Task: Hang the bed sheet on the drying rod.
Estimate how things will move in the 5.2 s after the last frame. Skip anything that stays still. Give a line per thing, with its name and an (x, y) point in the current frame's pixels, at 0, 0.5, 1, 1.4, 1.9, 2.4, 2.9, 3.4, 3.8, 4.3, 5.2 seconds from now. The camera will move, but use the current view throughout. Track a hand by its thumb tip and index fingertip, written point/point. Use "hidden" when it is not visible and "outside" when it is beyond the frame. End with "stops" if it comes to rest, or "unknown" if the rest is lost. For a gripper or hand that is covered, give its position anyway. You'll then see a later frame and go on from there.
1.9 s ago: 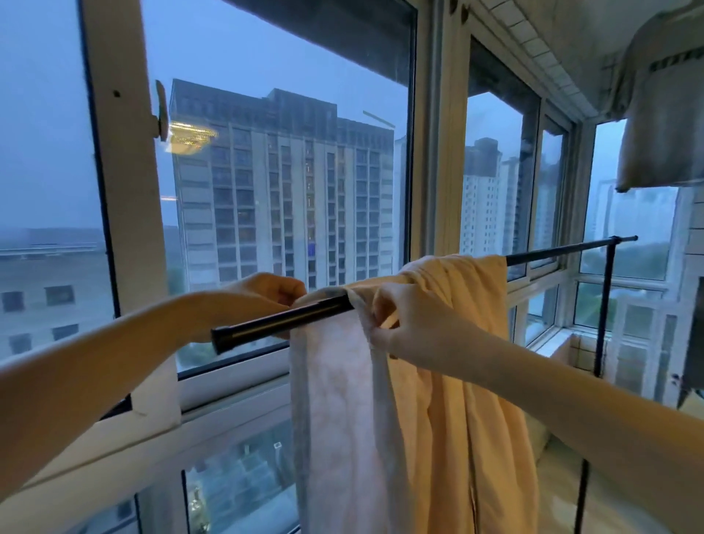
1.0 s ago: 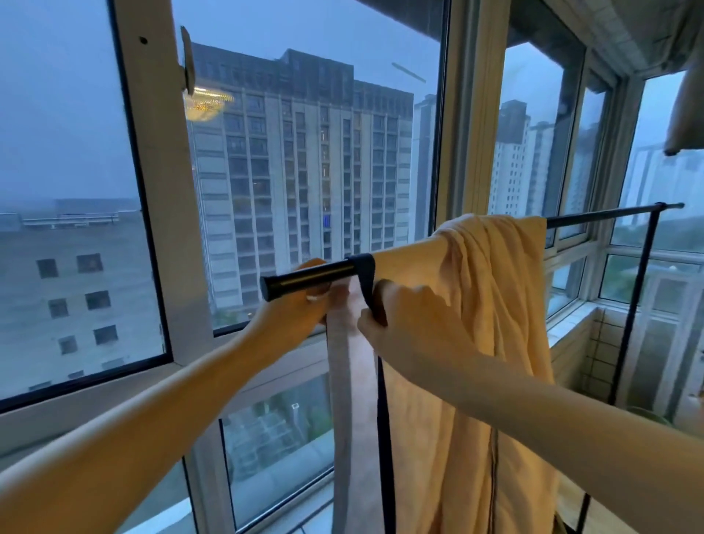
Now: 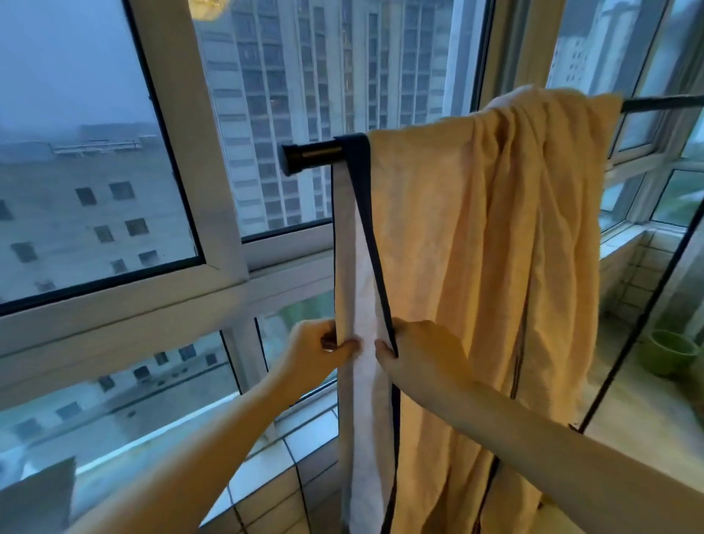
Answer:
peach bed sheet with navy trim: (468, 303) (466, 311) (457, 330) (449, 342) (449, 336) (457, 337) (450, 337) (450, 359) (451, 372) stops
left hand: (359, 345)/(356, 342) (359, 434)/(356, 439) (346, 428)/(348, 439) (344, 432)/(346, 439) (342, 424)/(343, 440) (354, 428)/(359, 425) (347, 415)/(352, 421) (344, 431)/(352, 441) (349, 449)/(350, 461) (335, 483)/(332, 488) (341, 454)/(338, 468)
right hand: (373, 331)/(378, 334) (369, 426)/(384, 448) (375, 482)/(377, 494) (352, 490)/(372, 516) (385, 414)/(402, 431) (437, 412)/(452, 437) (445, 454)/(454, 470) (428, 481)/(449, 517) (350, 473)/(370, 459) (348, 489)/(350, 484) (358, 499)/(360, 518)

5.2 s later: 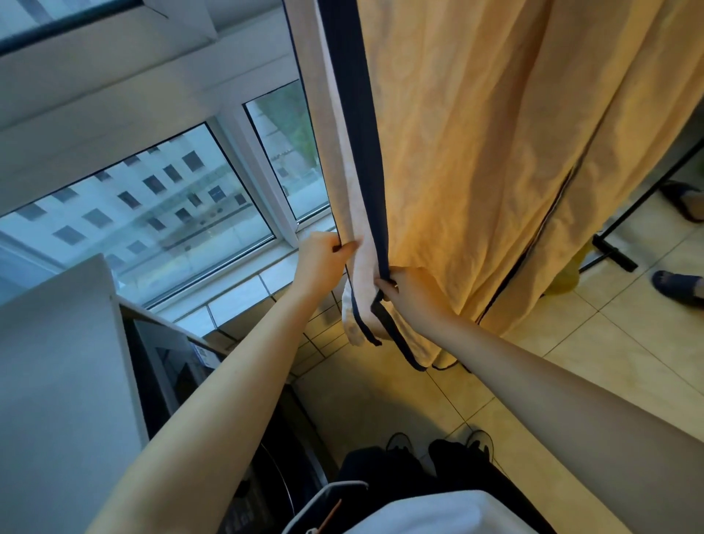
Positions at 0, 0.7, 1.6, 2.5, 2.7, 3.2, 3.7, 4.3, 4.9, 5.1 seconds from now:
peach bed sheet with navy trim: (484, 143) (476, 124) (504, 51) outside outside outside outside outside outside outside
left hand: (357, 238)/(355, 251) (334, 158)/(337, 180) (318, 59)/(334, 95) unknown
right hand: (375, 275)/(378, 290) (367, 199)/(391, 205) (397, 123)/(405, 129) outside unknown

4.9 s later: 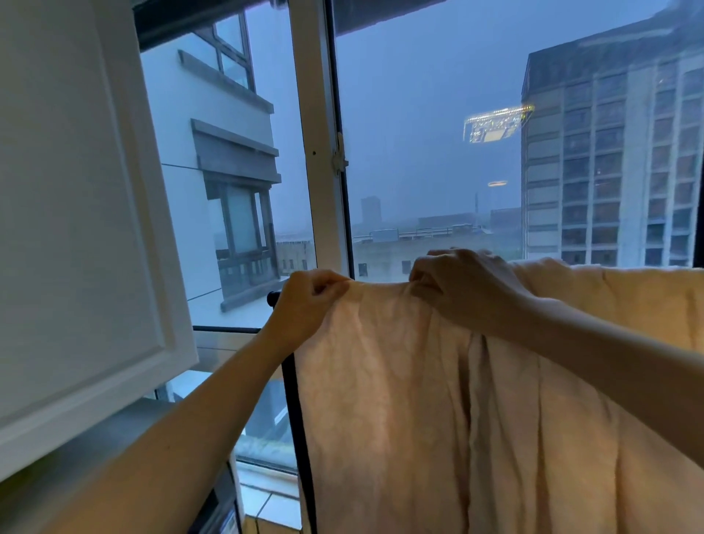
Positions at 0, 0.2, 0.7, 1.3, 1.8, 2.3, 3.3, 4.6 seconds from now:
peach bed sheet with navy trim: (489, 402) (489, 397) (488, 392) (516, 394) (512, 397) (500, 396) (575, 418) (689, 431)
left hand: (347, 280)/(354, 281) (356, 280)/(361, 279) (396, 283)/(404, 281) (404, 274)/(412, 275) (417, 272)/(422, 271) (412, 278)/(420, 276) (529, 285)/(524, 278) outside
right hand: (408, 273)/(409, 275) (411, 272)/(409, 278) (432, 274)/(446, 277) (503, 259)/(487, 257) (555, 243)/(534, 233) (462, 263)/(474, 274) (607, 242)/(577, 250) (701, 239)/(661, 227)

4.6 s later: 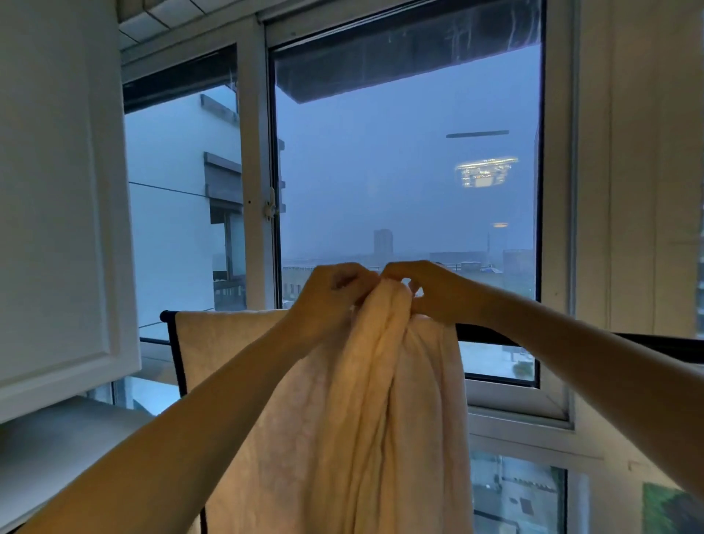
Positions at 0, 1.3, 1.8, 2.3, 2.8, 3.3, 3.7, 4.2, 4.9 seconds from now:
peach bed sheet with navy trim: (336, 418) (372, 436) (386, 445) (418, 444) (430, 448) (438, 443) (459, 451) (402, 432) (319, 396)
left hand: (370, 271)/(380, 280) (410, 318)/(407, 319) (386, 308)/(388, 311) (384, 311)/(383, 317) (529, 326)/(524, 325) (470, 309)/(475, 314) (413, 318)/(418, 306) (287, 319)/(307, 302) (205, 315)/(214, 308)
right hand: (382, 296)/(374, 286) (446, 310)/(433, 322) (532, 270)/(521, 271) (629, 291)/(618, 290) (651, 287)/(631, 293) (697, 297)/(670, 310) (501, 320)/(502, 322) (376, 311)/(376, 305) (278, 302)/(291, 309)

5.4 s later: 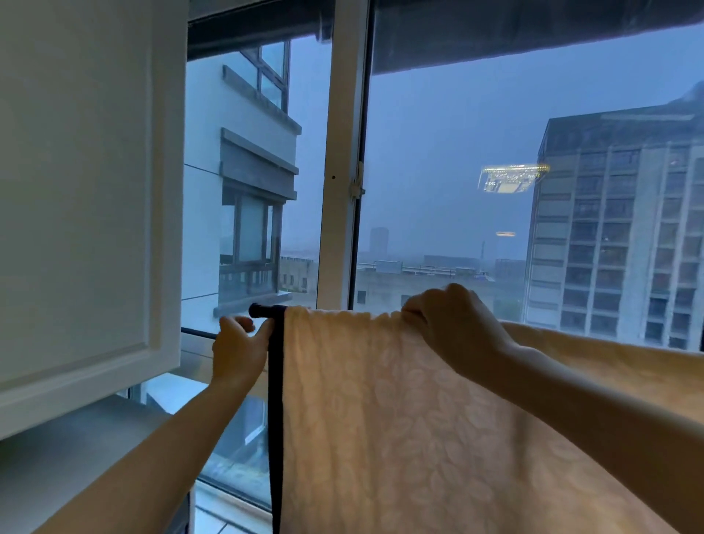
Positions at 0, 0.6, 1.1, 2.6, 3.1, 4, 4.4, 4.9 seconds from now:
peach bed sheet with navy trim: (473, 440) (443, 441) (481, 450) (590, 456) (587, 451) (584, 459) (596, 481) outside
left hand: (272, 315)/(255, 323) (249, 305)/(237, 299) (373, 315)/(379, 310) (419, 303)/(426, 302) (499, 306)/(512, 313) (415, 299)/(419, 313) (571, 335)/(558, 327) (685, 341)/(663, 341)
right hand: (408, 305)/(421, 329) (362, 299)/(365, 316) (421, 308)/(431, 320) (585, 327)/(584, 335) (586, 324)/(581, 329) (595, 299)/(585, 308) (573, 316)/(570, 323) outside

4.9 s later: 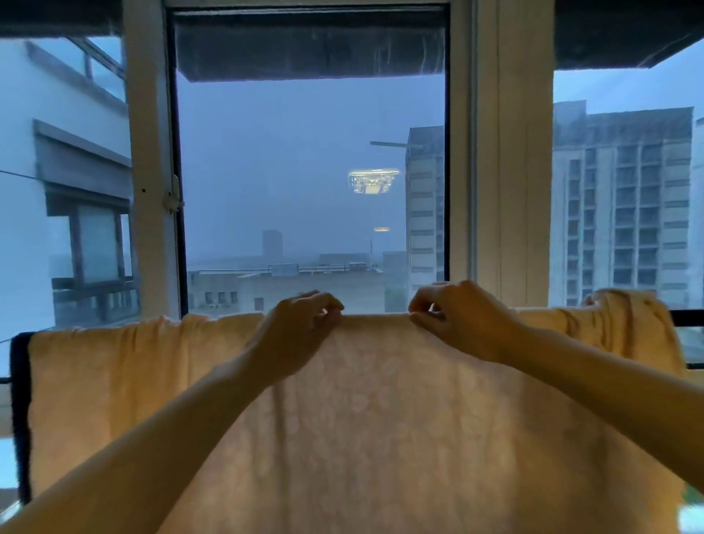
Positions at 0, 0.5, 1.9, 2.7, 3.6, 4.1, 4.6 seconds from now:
peach bed sheet with navy trim: (357, 424) (398, 435) (402, 416) (434, 411) (465, 406) (548, 394) (575, 403)
left hand: (340, 307)/(343, 309) (385, 304)/(385, 309) (401, 306)/(411, 299) (452, 298)/(451, 305) (532, 297)/(550, 303) (619, 306)/(613, 306) (568, 279)/(577, 284)
right hand: (409, 312)/(408, 309) (458, 319)/(451, 305) (505, 310)/(500, 312) (552, 289)/(546, 291) (594, 289)/(588, 289) (646, 328)/(655, 285) (685, 262)/(684, 244)

